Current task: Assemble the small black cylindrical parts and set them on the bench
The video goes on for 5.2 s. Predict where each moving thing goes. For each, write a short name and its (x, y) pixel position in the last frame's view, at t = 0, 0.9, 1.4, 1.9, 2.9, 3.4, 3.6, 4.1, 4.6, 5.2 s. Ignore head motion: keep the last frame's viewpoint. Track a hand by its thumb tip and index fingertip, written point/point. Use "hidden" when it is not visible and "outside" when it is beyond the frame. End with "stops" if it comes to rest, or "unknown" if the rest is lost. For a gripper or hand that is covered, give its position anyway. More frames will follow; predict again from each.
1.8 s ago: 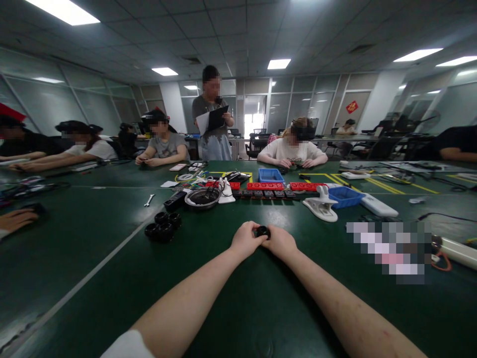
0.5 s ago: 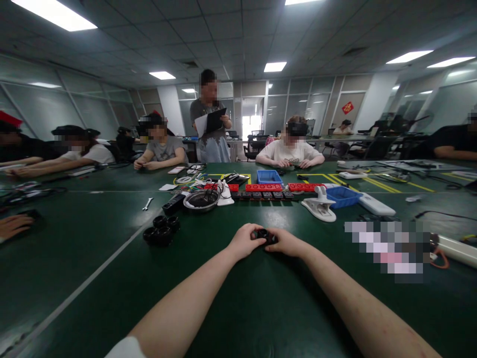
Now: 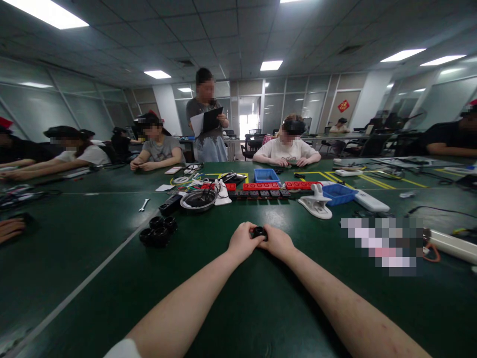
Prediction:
black cylindrical ring part: (256, 233) (255, 232) (255, 234) (254, 235) (221, 246) (143, 263) (143, 259) (145, 251) stops
small black threaded cylindrical part: (262, 234) (262, 233) (258, 232) (259, 232) (266, 233) (268, 234) (266, 234) (267, 233) (266, 233) (228, 239)
left hand: (262, 238)/(257, 230) (260, 238)/(256, 229) (261, 242)/(258, 227) (258, 241)/(256, 234) (231, 252)/(223, 247) (149, 269)/(140, 266) unknown
right hand: (256, 243)/(263, 236) (257, 240)/(263, 237) (264, 230)/(267, 230) (254, 237)/(256, 231) (263, 237)/(264, 223) (263, 234)/(262, 227) (263, 235)/(262, 226) (263, 228)/(267, 218) (280, 218)/(279, 213) (272, 224)/(274, 213)

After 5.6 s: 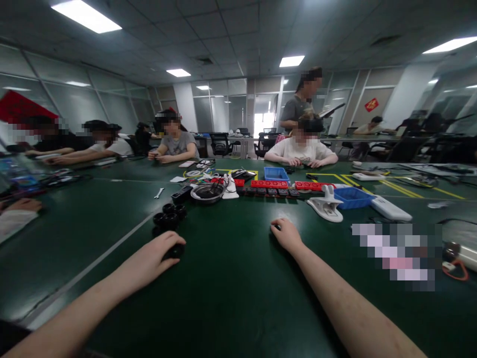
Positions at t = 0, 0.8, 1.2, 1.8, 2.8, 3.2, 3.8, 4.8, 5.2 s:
small black threaded cylindrical part: (177, 251) (146, 227) (155, 229) hidden hidden hidden hidden (160, 234) (160, 234)
black cylindrical fitting with ring: (180, 211) (180, 211) (180, 211) hidden (183, 212) (183, 210) (221, 211) (278, 225) (277, 225)
left hand: (178, 259)/(186, 245) (152, 229)/(153, 221) (160, 232)/(157, 223) (183, 208)/(180, 194) (182, 212)/(186, 206) (181, 211)/(187, 204) (221, 215)/(226, 209) (283, 232)/(285, 220) (282, 233)/(283, 221)
right hand: (273, 226)/(271, 225) (272, 228)/(270, 228) (271, 228)/(269, 228) (279, 218)/(275, 216) (279, 218)/(277, 218) (278, 219)/(277, 215) (277, 220)/(275, 216) (282, 212)/(283, 211) (281, 212)/(280, 213)

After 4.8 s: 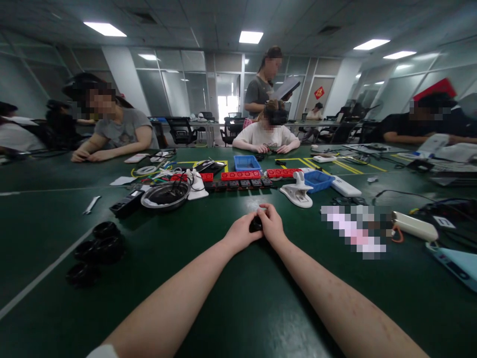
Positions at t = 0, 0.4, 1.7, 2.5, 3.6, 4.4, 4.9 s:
black cylindrical fitting with ring: (256, 225) (255, 226) (243, 238) (243, 233) (238, 230) (239, 232) (240, 236)
left hand: (263, 233)/(263, 217) (261, 234)/(261, 219) (250, 249)/(246, 229) (244, 240)/(242, 219) (243, 237)/(237, 223) (242, 240)/(238, 224) (243, 248)/(244, 229)
right hand: (259, 210)/(259, 207) (258, 210)/(257, 210) (252, 230)/(241, 225) (248, 247)/(239, 233) (239, 240)/(242, 229) (240, 242)/(247, 236) (246, 249)/(239, 239)

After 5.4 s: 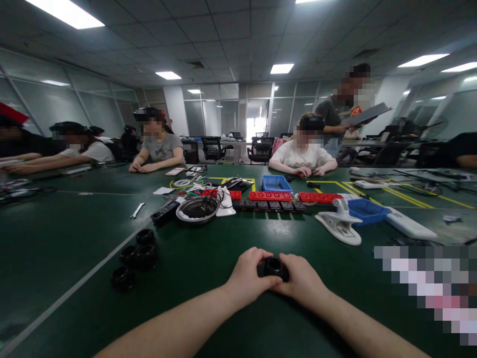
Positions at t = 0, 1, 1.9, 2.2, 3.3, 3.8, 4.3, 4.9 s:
left hand: (278, 282)/(274, 260) (278, 283)/(276, 261) (279, 278)/(276, 261) (280, 277)/(277, 260) (282, 293)/(281, 265) (283, 286)/(273, 261) (281, 290)/(278, 263) (279, 284)/(280, 259)
right hand: (271, 285)/(281, 274) (275, 294)/(271, 267) (352, 241)/(366, 237) (338, 232)/(341, 232) (288, 297)/(275, 275) (276, 283)/(278, 272) (282, 292)/(274, 272) (278, 286)/(271, 269)

